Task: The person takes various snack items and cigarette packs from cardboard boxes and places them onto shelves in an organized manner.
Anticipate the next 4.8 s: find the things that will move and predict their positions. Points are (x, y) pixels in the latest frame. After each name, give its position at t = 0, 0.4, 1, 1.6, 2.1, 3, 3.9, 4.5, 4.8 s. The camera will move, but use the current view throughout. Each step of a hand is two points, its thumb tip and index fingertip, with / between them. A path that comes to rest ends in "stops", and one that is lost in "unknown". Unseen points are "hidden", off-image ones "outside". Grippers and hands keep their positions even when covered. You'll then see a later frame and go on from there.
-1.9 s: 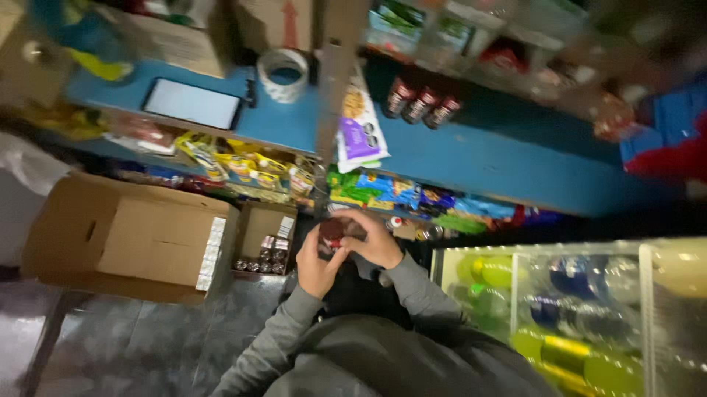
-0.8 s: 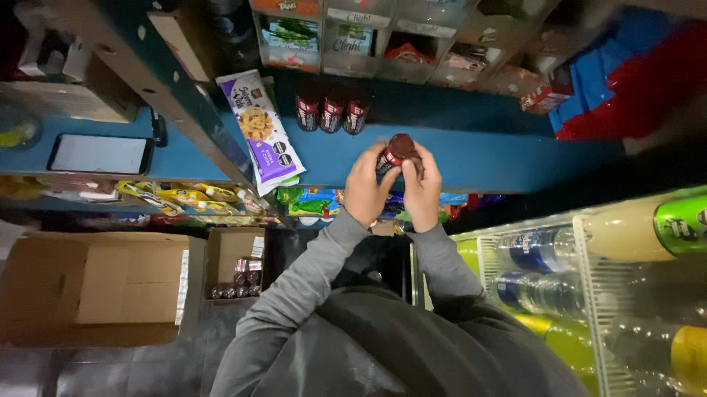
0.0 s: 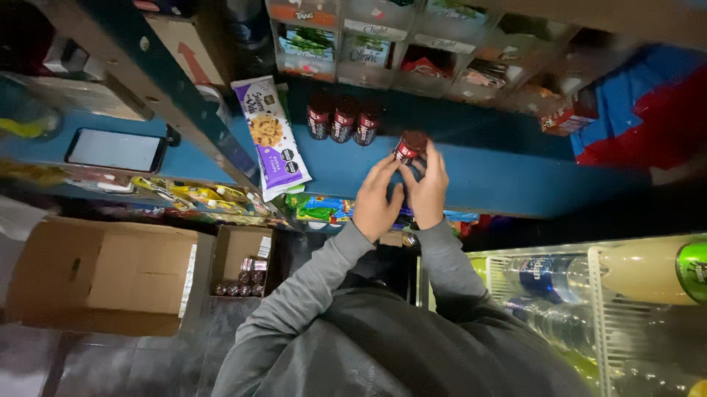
dark red cookie tube: (408, 149) (403, 143) (397, 132) stops
left hand: (398, 182)/(400, 158) (398, 180)/(402, 159) (396, 185)/(401, 170) (394, 189)/(399, 173) (324, 254)/(330, 247) (230, 310)/(240, 307) (220, 282)/(232, 282) (230, 296)/(238, 295) (221, 304)/(230, 301)
right hand: (399, 163)/(424, 136) (399, 154)/(419, 132) (393, 145)/(415, 125) (392, 142)/(418, 120) (372, 202)/(372, 191) (218, 278)/(217, 273) (252, 278)/(245, 274) (248, 284)/(240, 282) (253, 281)/(243, 274)

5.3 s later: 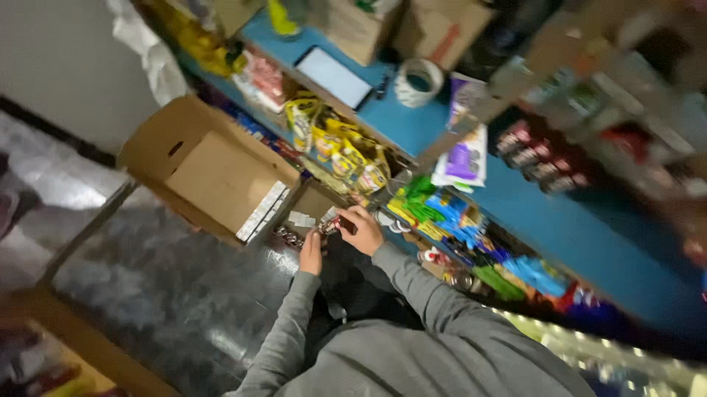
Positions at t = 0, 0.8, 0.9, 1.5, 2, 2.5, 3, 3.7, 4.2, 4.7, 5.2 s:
dark red cookie tube: (330, 226) (501, 234) (530, 233) (603, 222) (608, 214) (609, 197) (603, 193) (592, 198) stops
left hand: (316, 230)/(317, 224) (457, 228)/(456, 219) (485, 229)/(481, 216) (557, 228)/(559, 209) (578, 231)/(592, 212) (584, 224)/(592, 204) (582, 223)/(589, 210) (527, 227)/(538, 229) (455, 229)/(466, 230) (346, 241)/(355, 238) (296, 256)/(300, 253)
right hand: (340, 226)/(335, 209) (515, 247)/(535, 224) (544, 247)/(569, 228) (592, 235)/(616, 220) (587, 221)/(619, 211) (576, 202)/(606, 194) (566, 196)/(598, 189) (594, 222)/(606, 214) (482, 233)/(476, 234) (364, 230)/(361, 229) (310, 243)/(309, 237)

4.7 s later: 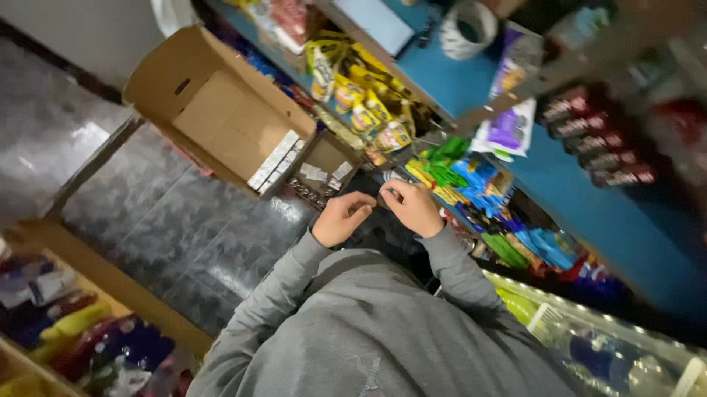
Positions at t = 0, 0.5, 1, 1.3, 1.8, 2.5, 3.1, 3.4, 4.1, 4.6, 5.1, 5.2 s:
dark red cookie tube: hidden hidden hidden hidden hidden (315, 185) (367, 187) (424, 218) (553, 253) (575, 195) (563, 146) (560, 147)
left hand: (366, 205)/(375, 202) (311, 213)/(314, 210) (295, 194)/(292, 196) (287, 189)/(284, 191) (288, 186)/(283, 187) (314, 187)/(309, 170) (370, 199)/(369, 172) (422, 228)/(433, 200) (530, 261)/(560, 256) (557, 227)/(579, 206) (541, 190)/(558, 161) (538, 191)/(552, 161)
right hand: (385, 195)/(382, 193) (326, 201)/(324, 195) (298, 197)/(303, 194) (283, 192)/(290, 192) (279, 185)/(280, 184) (319, 172)/(314, 169) (400, 180)/(378, 167) (452, 227)/(448, 201) (546, 259)/(566, 245) (550, 197)/(583, 182) (543, 155)/(577, 138) (538, 156)/(572, 141)

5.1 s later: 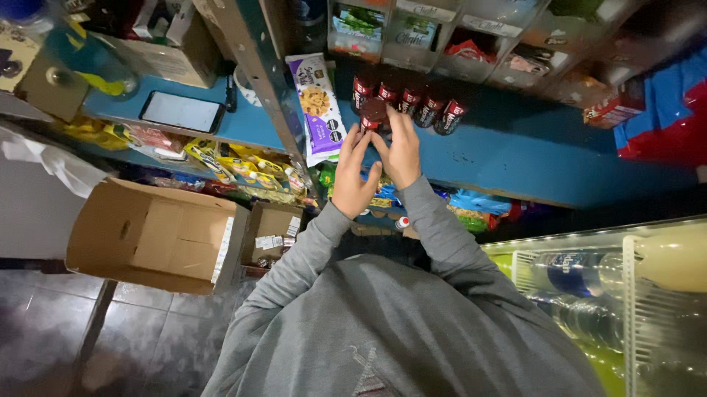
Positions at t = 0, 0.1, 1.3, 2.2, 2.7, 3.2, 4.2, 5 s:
dark red cookie tube: hidden hidden hidden hidden hidden hidden (262, 269) (278, 273)
left hand: (377, 160)/(370, 131) (380, 161)/(371, 133) (383, 194)/(376, 155) (256, 260)/(245, 241) (250, 273)/(245, 270) (267, 272)/(262, 271) (253, 267)/(259, 271) (266, 267)/(275, 265)
right hand: (373, 130)/(382, 104) (374, 133)/(386, 107) (380, 154)/(381, 150) (260, 247)/(256, 244) (266, 272)/(261, 269) (255, 276)/(260, 269) (264, 268)/(254, 264) (274, 280)/(263, 269)

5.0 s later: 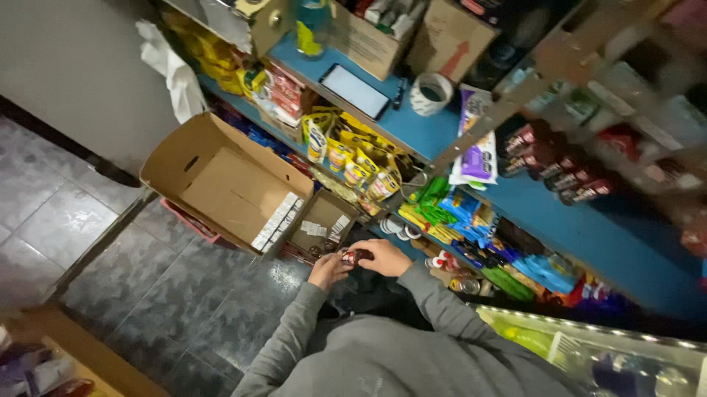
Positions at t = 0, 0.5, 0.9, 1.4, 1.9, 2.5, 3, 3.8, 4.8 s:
dark red cookie tube: (355, 258) (421, 238) (490, 218) (542, 207) (545, 199) (536, 195) (537, 197) (538, 195) (538, 183)
left hand: (343, 248)/(343, 249) (408, 239)/(414, 238) (476, 220)/(479, 222) (535, 224)/(528, 213) (542, 211)/(536, 194) (534, 208)/(530, 189) (532, 214)/(537, 197) (526, 216)/(537, 199) (526, 211)/(536, 188)
right hand: (359, 263)/(350, 249) (439, 238)/(434, 218) (503, 223)/(519, 198) (549, 222)/(576, 200) (556, 211)/(577, 195) (545, 209)/(561, 192) (539, 212)/(554, 196) (543, 221)/(555, 204) (542, 210)/(550, 192)

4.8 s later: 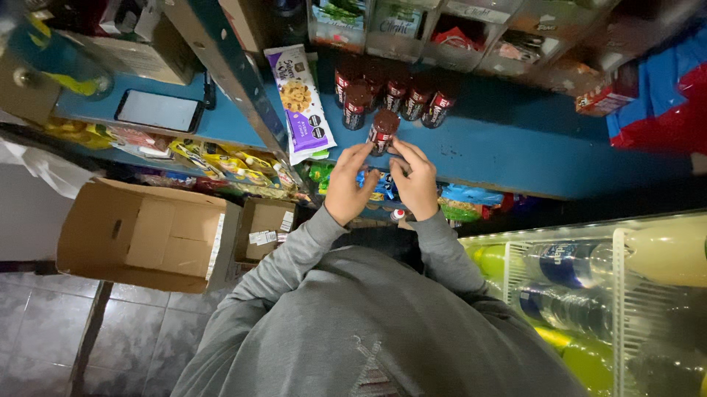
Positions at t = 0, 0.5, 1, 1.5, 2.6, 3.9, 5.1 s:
dark red cookie tube: (382, 131) (380, 123) (381, 116) (381, 113) (381, 115) (381, 115) hidden
left hand: (374, 169)/(372, 143) (372, 159)/(368, 131) (373, 160)/(374, 139) (374, 159)/(375, 137) (366, 154)/(372, 143) (299, 220)/(305, 216) (264, 269)/(262, 266)
right hand: (394, 159)/(394, 137) (392, 154)/(391, 129) (389, 150)/(388, 125) (388, 149)/(385, 125) (387, 148)/(385, 126) (306, 204)/(299, 209) (257, 252)/(253, 252)

